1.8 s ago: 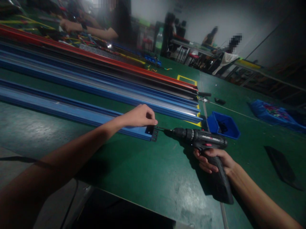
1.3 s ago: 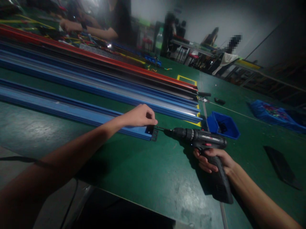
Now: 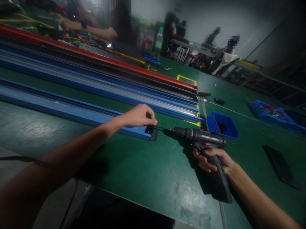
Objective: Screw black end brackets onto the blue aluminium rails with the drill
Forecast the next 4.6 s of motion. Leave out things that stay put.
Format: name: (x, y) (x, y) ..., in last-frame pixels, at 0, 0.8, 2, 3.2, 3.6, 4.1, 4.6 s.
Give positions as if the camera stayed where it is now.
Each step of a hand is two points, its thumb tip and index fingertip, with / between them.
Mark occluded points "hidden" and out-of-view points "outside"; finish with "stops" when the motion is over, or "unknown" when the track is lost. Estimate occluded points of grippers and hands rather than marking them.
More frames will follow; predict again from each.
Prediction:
blue aluminium rail with black end bracket: (72, 110) (71, 110) (62, 110) (66, 111) stops

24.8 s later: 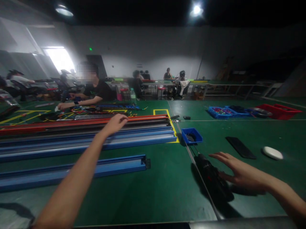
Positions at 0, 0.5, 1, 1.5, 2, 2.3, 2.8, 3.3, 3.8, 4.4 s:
blue aluminium rail with black end bracket: (82, 172) (82, 172) (82, 172) (82, 172) (79, 171) (80, 171) (94, 169) (101, 168) (103, 167) (100, 171)
blue aluminium rail: (93, 147) (93, 147) (93, 147) (93, 147) (93, 147) (93, 147) (93, 147) (93, 147) (99, 149) (98, 154)
left hand: (127, 119)/(127, 120) (96, 147)/(96, 140) (94, 153)/(95, 146) (94, 152)/(96, 146) (95, 152)/(95, 146) (94, 152)/(94, 146) (95, 152)/(94, 146) (92, 154)/(92, 147) (89, 156)/(90, 150) (87, 161)/(87, 155)
right hand: (220, 172)/(210, 156) (173, 150)/(169, 139) (159, 146)/(161, 135) (153, 158)/(150, 143) (144, 177)/(140, 166) (146, 170)/(147, 167) (164, 167)/(162, 167) (175, 165)/(173, 164) (174, 167)/(170, 155) (169, 158)/(167, 142)

